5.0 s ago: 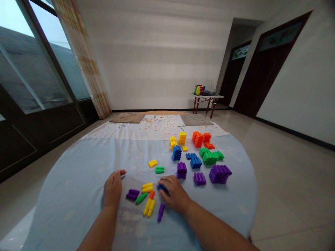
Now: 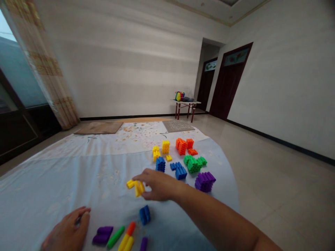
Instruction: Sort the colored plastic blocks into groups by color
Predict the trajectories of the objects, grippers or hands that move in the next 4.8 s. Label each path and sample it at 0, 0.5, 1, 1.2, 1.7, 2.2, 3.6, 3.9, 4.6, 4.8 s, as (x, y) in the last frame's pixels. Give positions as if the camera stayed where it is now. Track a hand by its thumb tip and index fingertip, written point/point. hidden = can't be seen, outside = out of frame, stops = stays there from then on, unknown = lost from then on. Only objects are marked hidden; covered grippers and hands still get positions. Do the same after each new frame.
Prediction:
yellow double block: (139, 188) (171, 156) (171, 159) (171, 159) (171, 159) (171, 159) hidden hidden hidden hidden
yellow double block: (130, 184) (130, 184) (130, 184) (130, 184) (128, 185) (122, 196) (168, 157) stops
right hand: (144, 195)/(133, 180) (177, 158)/(170, 153) unknown

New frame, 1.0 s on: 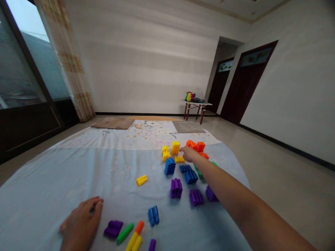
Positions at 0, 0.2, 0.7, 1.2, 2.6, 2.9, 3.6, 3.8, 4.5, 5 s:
yellow double block: (142, 181) (142, 181) (138, 182) (132, 192) (178, 157) (179, 160) stops
purple double block: (113, 229) (113, 229) (113, 229) (113, 229) (113, 229) (113, 229) (113, 229) (114, 229) (132, 203) (171, 160)

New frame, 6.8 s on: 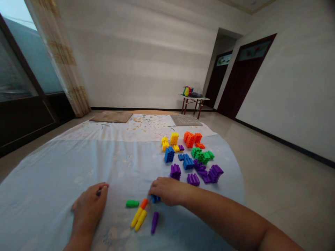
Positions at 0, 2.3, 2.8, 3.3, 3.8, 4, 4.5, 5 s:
blue double block: (155, 198) (181, 155) stops
yellow double block: (139, 219) (139, 219) (139, 219) (139, 219) (139, 219) (139, 219) (139, 200) (158, 177)
orange single block: (144, 204) (144, 204) (144, 204) (144, 204) (144, 204) (144, 204) (148, 203) (155, 189)
right hand: (158, 198)/(149, 197) (184, 159)/(179, 153) (183, 158)/(185, 155) (184, 161)/(185, 155) (169, 172)/(167, 163) (147, 216)/(138, 211) (139, 215)/(136, 195) (160, 182)/(157, 174)

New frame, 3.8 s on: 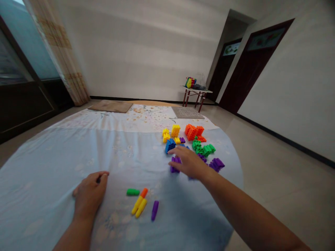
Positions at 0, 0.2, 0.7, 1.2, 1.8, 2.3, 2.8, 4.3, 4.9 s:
yellow double block: (139, 206) (139, 206) (140, 189) (159, 168) (173, 156) (189, 140) (186, 145) (189, 146) (189, 146)
orange single block: (144, 192) (144, 192) (148, 191) (156, 179) (150, 174) (150, 171) (150, 171) (143, 183) hidden
green single block: (133, 192) (133, 192) (133, 192) (133, 192) (133, 192) (133, 192) (133, 192) (133, 192) (137, 182)
left hand: (105, 174)/(107, 174) (105, 174)/(107, 174) (104, 173)/(106, 174) (144, 174)/(142, 170) (153, 172)/(150, 169) (127, 164)/(127, 165) stops
right hand: (170, 164)/(168, 154) (147, 204)/(138, 200) (139, 203)/(136, 184) (161, 173)/(158, 165) (173, 160)/(174, 149) (187, 144)/(188, 139) (189, 147)/(188, 144) (140, 187)/(142, 180) (139, 187)/(137, 180)

